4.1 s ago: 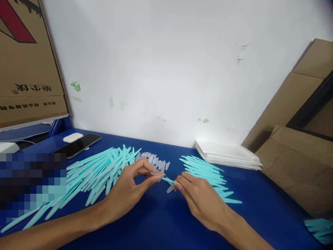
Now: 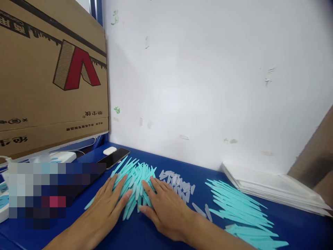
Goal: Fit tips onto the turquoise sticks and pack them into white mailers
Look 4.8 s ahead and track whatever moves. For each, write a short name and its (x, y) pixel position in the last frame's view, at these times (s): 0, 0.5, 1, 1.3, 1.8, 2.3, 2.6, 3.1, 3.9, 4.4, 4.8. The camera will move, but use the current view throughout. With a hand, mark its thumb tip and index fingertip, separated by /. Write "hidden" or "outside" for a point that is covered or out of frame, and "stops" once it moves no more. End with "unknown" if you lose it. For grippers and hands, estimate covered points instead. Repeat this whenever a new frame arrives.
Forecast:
pile of capped turquoise sticks: (130, 184) (133, 185) (136, 185) (136, 181) (131, 182) stops
turquoise stick: (226, 217) (226, 217) (226, 217) (226, 217) (225, 215) (223, 213) (220, 214) (221, 213) (216, 201) (206, 200) (200, 204)
translucent plastic tip: hidden hidden hidden hidden hidden hidden hidden hidden (186, 194) (189, 196) (193, 205)
left hand: (124, 203)/(130, 182) (125, 192)/(125, 174) (134, 173)/(136, 168) (134, 178)/(136, 168) (162, 175)/(162, 176) (165, 192)/(168, 194) (162, 193)/(172, 196) (163, 184)/(175, 186) (171, 193)/(187, 195) (179, 198)/(193, 192) (183, 206)/(198, 203)
right hand: (141, 207)/(142, 182) (138, 219)/(145, 187) (132, 211)/(147, 183) (126, 207)/(142, 182) (183, 189)/(177, 189) (225, 215)/(223, 212) (222, 211)/(221, 213) (225, 214)/(221, 209) (220, 201)/(220, 203) (226, 206)/(206, 198) (211, 213)/(198, 203)

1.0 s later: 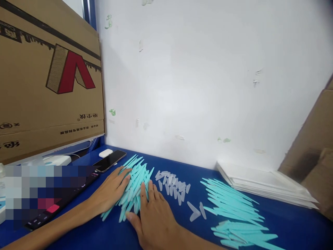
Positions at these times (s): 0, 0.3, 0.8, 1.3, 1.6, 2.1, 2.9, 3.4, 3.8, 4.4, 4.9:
turquoise stick: (221, 214) (221, 214) (218, 211) (215, 209) (212, 211) (213, 210) (208, 199) (198, 197) (191, 201) (197, 205) (155, 164)
translucent plastic tip: hidden hidden hidden hidden hidden hidden (180, 193) (183, 195) (186, 203) hidden hidden
left hand: (130, 175)/(132, 169) (129, 179)/(132, 170) (156, 176)/(157, 176) (161, 193)/(163, 194) (157, 193)/(167, 196) (158, 185)/(170, 185) (165, 192)/(180, 194) (173, 197)/(186, 191) (176, 204)/(191, 201) (174, 209)/(193, 209) (152, 178)/(160, 177)
right hand: (127, 212)/(142, 184) (120, 208)/(137, 183) (176, 188)/(171, 188) (217, 211)/(215, 208) (215, 208)/(214, 210) (217, 210)/(214, 206) (213, 199)/(213, 201) (217, 203)/(199, 196) (204, 210)/(191, 201) (204, 210)/(200, 214) (224, 207)/(224, 205)

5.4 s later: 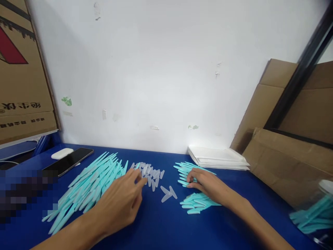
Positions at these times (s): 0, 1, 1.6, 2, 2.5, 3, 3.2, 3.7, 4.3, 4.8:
turquoise stick: (187, 183) (179, 183) (169, 192) (165, 202) (142, 161) (140, 182) stops
turquoise stick: hidden hidden hidden hidden hidden (185, 185) (183, 183) (179, 181) (175, 185) (172, 190)
translucent plastic tip: (165, 190) (158, 189) (161, 192) (161, 203) hidden hidden hidden hidden hidden hidden
translucent plastic tip: (166, 197) (166, 197) (166, 197) (166, 197) (166, 197) (166, 197) (166, 197) (166, 231) (166, 230) (157, 192)
left hand: (138, 189)/(148, 181) (151, 193)/(161, 189) (154, 195)/(166, 188) (158, 202)/(168, 194) (142, 179)/(153, 167) (132, 189)/(134, 187) (141, 206)/(152, 205) (151, 218)/(157, 223) (161, 230)/(163, 227) (150, 194)/(152, 196)
right hand: (188, 184)/(190, 185) (183, 185)/(179, 183) (176, 194)/(172, 193) (174, 201)/(169, 208) (188, 174)/(184, 169) (191, 183)/(193, 189) (188, 183)/(189, 188) (184, 184)/(179, 182) (183, 189)/(178, 186) (183, 191)/(175, 191)

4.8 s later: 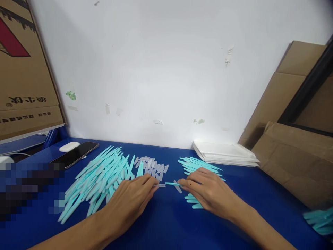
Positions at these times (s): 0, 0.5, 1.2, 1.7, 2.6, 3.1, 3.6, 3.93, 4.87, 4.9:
turquoise stick: (176, 184) (168, 193) (144, 156) (140, 171) (140, 169) (144, 173) (140, 161) (137, 160) stops
translucent plastic tip: (161, 185) (164, 193) hidden hidden hidden hidden hidden hidden hidden hidden
left hand: (154, 188)/(156, 190) (159, 195)/(166, 192) (130, 175)/(147, 160) (133, 175)/(132, 183) (136, 179)/(133, 186) (137, 181)/(134, 188) (133, 172)/(130, 178) (131, 170)/(129, 174) (136, 172)/(139, 166) (136, 172)/(139, 166)
right hand: (188, 186)/(179, 185) (181, 195)/(173, 193) (194, 169)/(188, 163) (195, 177)/(194, 175) stops

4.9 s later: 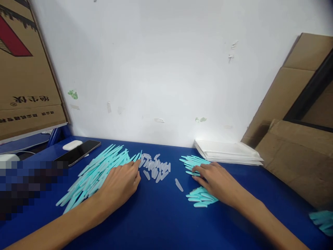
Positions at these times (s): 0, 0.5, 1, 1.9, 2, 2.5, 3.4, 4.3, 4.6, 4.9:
turquoise stick: hidden hidden (193, 176) (179, 187) (182, 183) (178, 182) (176, 184) (173, 189) (168, 196) (164, 201)
translucent plastic tip: (179, 185) (179, 185) (179, 185) (175, 197) (174, 196) (162, 196) (163, 175) (163, 189) (165, 196) (161, 201)
left hand: (137, 171)/(139, 164) (135, 168)/(132, 175) (148, 177)/(154, 173) (164, 206)/(177, 201) (164, 206)/(173, 201) (155, 194)/(156, 199) (156, 186)/(166, 179) (163, 194)/(161, 194) (164, 198)/(163, 199) (164, 201)/(161, 204)
right hand: (195, 176)/(193, 173) (196, 176)/(193, 173) (195, 175)/(195, 178) (184, 186)/(180, 187) (184, 183)/(182, 184) (185, 183)/(179, 181) (186, 186)/(175, 181) (183, 192)/(175, 187) (182, 197)/(171, 193) (182, 201)/(169, 199)

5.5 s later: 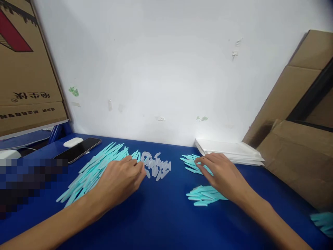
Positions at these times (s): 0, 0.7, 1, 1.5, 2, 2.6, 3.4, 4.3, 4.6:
turquoise stick: (194, 170) (192, 173) (189, 175) (186, 173) (178, 181) (171, 190) (168, 172) (142, 173) (143, 171)
translucent plastic tip: (148, 174) (148, 174) (148, 177) (154, 178) (161, 180) (165, 189) (155, 176) hidden hidden
left hand: (140, 167)/(134, 176) (144, 173)/(143, 172) (148, 182)/(148, 177) (150, 179)/(153, 180) (158, 182)/(165, 181) (161, 190)/(167, 192) (152, 179)/(152, 183) (130, 173)/(128, 183) (134, 173)/(128, 185)
right hand: (199, 164)/(195, 163) (196, 172)/(196, 174) (194, 174)/(195, 176) (190, 175)/(191, 177) (184, 184)/(180, 182) (180, 192)/(174, 189) (188, 176)/(180, 162) (197, 169)/(195, 165) (200, 171)/(200, 171)

